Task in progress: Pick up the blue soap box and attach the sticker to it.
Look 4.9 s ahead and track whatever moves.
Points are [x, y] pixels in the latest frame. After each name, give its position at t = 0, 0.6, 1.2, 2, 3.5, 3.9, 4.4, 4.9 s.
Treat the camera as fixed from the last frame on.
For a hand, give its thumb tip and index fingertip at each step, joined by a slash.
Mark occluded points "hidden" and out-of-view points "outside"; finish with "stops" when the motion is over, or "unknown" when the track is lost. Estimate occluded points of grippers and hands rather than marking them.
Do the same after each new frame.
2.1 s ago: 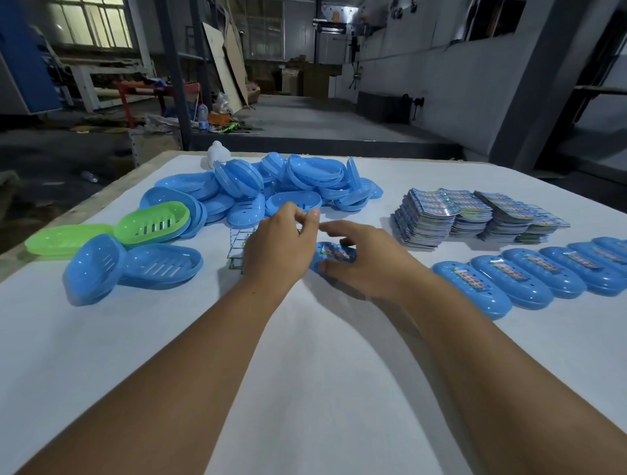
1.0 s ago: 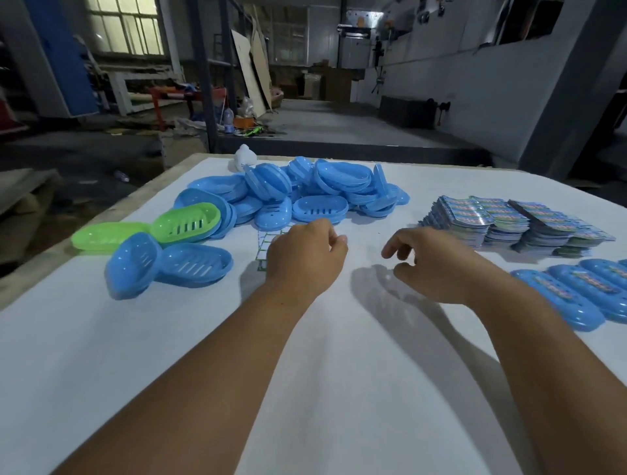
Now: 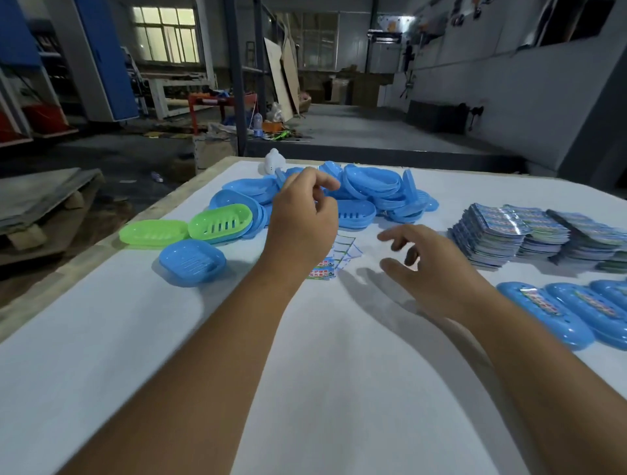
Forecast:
blue soap box: [315, 196] [367, 255] [389, 272] [394, 277] stops
partly used sticker sheet: [324, 262] [319, 260] [315, 258] [394, 244] [360, 236] [322, 252] [306, 254] [306, 254]
small colorful sticker: hidden hidden hidden [387, 259] [403, 241] [396, 242] [393, 245] [386, 239]
left hand: [319, 197]/[336, 189] [342, 230]/[348, 214] [330, 248]/[307, 238] [371, 240]/[375, 231] [333, 235]/[343, 238] [310, 241]/[301, 237] [390, 241]/[392, 250] [386, 230]/[390, 245]
right hand: [382, 261]/[377, 237] [363, 269]/[368, 231] [384, 277]/[391, 249] [391, 241]/[395, 217] [414, 237]/[421, 256] [409, 235]/[412, 252] [401, 239]/[404, 253] [394, 222]/[384, 242]

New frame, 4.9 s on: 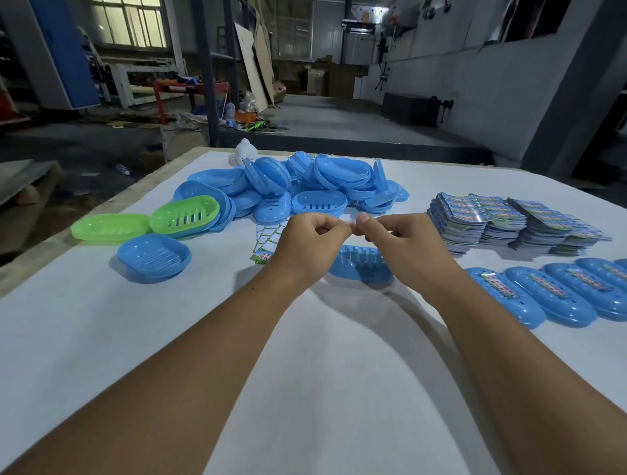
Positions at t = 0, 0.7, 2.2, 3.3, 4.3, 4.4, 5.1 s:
blue soap box: [360, 264] [360, 264] [365, 265] [491, 301] [506, 291] stops
blue soap box: [154, 257] [154, 257] [154, 257] [154, 257] [146, 253] [152, 253] [326, 240]
partly used sticker sheet: [270, 245] [270, 245] [270, 245] [270, 245] [270, 245] [270, 245] [286, 242]
small colorful sticker: [353, 227] [359, 237] [361, 253] hidden hidden hidden [499, 284]
left hand: [353, 219]/[357, 234] [355, 225]/[346, 242] [354, 243]/[334, 243] [333, 226]/[326, 227] [211, 242]/[208, 221] [216, 239]/[217, 216] [307, 212]/[311, 190]
right hand: [360, 210]/[351, 231] [367, 228]/[389, 253] [361, 246]/[386, 242] [445, 291]/[439, 261] [374, 266]/[366, 261] [372, 265]/[364, 261] [327, 274]/[333, 207]

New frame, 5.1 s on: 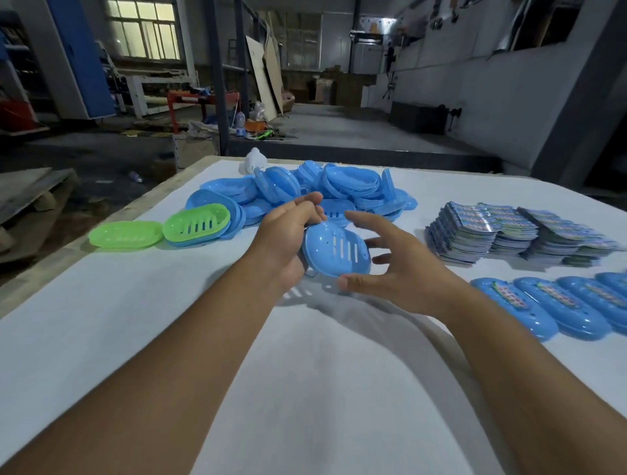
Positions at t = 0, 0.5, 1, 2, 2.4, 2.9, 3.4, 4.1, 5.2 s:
blue soap box: [336, 251] [370, 266] [373, 273] stops
partly used sticker sheet: [295, 252] [304, 250] [305, 240] [359, 228] [360, 227] [335, 229] [312, 242] [293, 247] [293, 247]
small colorful sticker: hidden hidden [302, 261] [358, 254] [365, 251] [367, 250] [378, 246] [368, 248] [375, 243]
left hand: [317, 222]/[321, 201] [296, 241]/[284, 232] [303, 234]/[296, 243] [346, 253]/[345, 231] [341, 252]/[342, 234] [310, 243]/[316, 234] [288, 245]/[291, 240] [365, 244]/[371, 254] [366, 233]/[360, 252]
right hand: [336, 284]/[343, 218] [368, 283]/[372, 248] [362, 262]/[371, 236] [365, 245]/[377, 252] [373, 244]/[391, 265] [379, 241]/[385, 258] [386, 237]/[398, 258] [374, 241]/[379, 256] [385, 235]/[395, 256]

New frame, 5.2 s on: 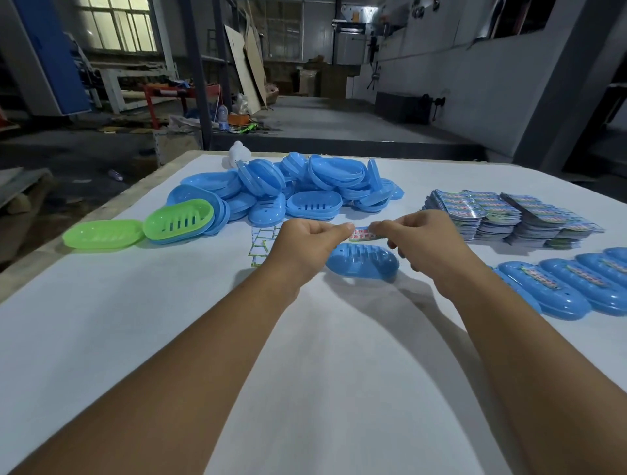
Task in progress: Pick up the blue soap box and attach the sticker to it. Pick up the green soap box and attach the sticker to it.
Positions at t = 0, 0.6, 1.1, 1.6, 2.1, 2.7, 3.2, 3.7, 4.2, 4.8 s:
blue soap box: [362, 261] [368, 265] [370, 266] [368, 261] [426, 292] [492, 302] [497, 295] [505, 285] stops
green slotted soap box: [178, 219] [178, 219] [178, 219] [178, 219] [178, 219] [178, 219] [159, 222] [188, 169] [347, 214] [352, 260]
small colorful sticker: [362, 233] [363, 251] [365, 252] [364, 254] hidden hidden hidden hidden hidden hidden
left hand: [352, 223]/[347, 242] [349, 244]/[340, 258] [362, 245]/[345, 253] [339, 219]/[330, 233] [330, 213]/[326, 232] [326, 217]/[322, 234] [211, 214]/[197, 208] [198, 170]/[192, 174] [318, 208]/[329, 212] [349, 269]/[346, 246]
right hand: [372, 224]/[382, 245] [369, 247]/[388, 264] [365, 248]/[385, 264] [367, 232]/[378, 231] [382, 284]/[390, 266] [446, 269]/[419, 255] [383, 260]/[372, 255] [379, 256]/[367, 247] [350, 234]/[361, 201] [353, 277]/[355, 248]

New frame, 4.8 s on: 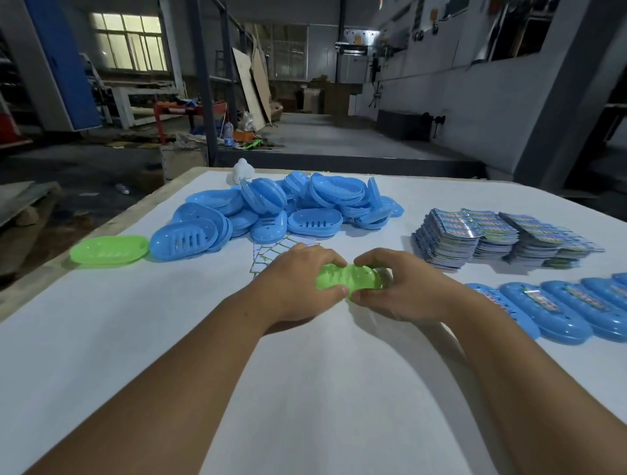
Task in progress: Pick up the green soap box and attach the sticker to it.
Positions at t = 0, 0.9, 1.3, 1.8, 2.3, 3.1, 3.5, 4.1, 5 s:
full sticker sheet: hidden [458, 219] [342, 223] [338, 263] [354, 269] [356, 276] [330, 270] [266, 279] [250, 278]
small colorful sticker: hidden hidden hidden [332, 235] [347, 239] [350, 247] [355, 244] [354, 247] [346, 241]
left hand: [347, 287]/[345, 263] [348, 286]/[345, 259] [323, 213]/[336, 245] [344, 249]/[341, 250] [329, 242]/[330, 256] [336, 248]/[335, 259] [306, 238]/[303, 254] [254, 254]/[242, 255] [346, 237]/[347, 246]
right hand: [352, 295]/[353, 266] [473, 232]/[461, 245] [372, 243]/[371, 239] [347, 234]/[357, 237] [359, 236]/[371, 230] [354, 243]/[356, 264] [369, 244]/[389, 265] [367, 245]/[381, 261] [348, 240]/[347, 252]

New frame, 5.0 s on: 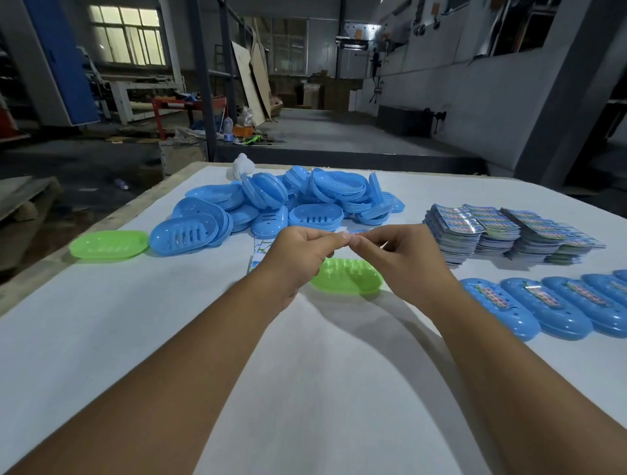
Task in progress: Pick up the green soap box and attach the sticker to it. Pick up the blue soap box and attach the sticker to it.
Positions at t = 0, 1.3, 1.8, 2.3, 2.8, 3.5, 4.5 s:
green slotted soap box: [346, 275] [349, 279] [349, 281] [348, 281] [372, 292] [494, 319] [503, 303]
small colorful sticker: [349, 236] [345, 265] [348, 267] [345, 267] [372, 276] hidden [496, 294]
left hand: [349, 232]/[349, 241] [331, 259]/[320, 273] [336, 263]/[326, 272] [342, 252]/[316, 257] [321, 229]/[306, 243] [319, 234]/[306, 244] [200, 245]/[191, 227]
right hand: [351, 234]/[349, 246] [351, 260]/[364, 274] [354, 265]/[364, 277] [348, 260]/[373, 256] [355, 288]/[345, 264] [453, 284]/[430, 272] [376, 265]/[368, 264]

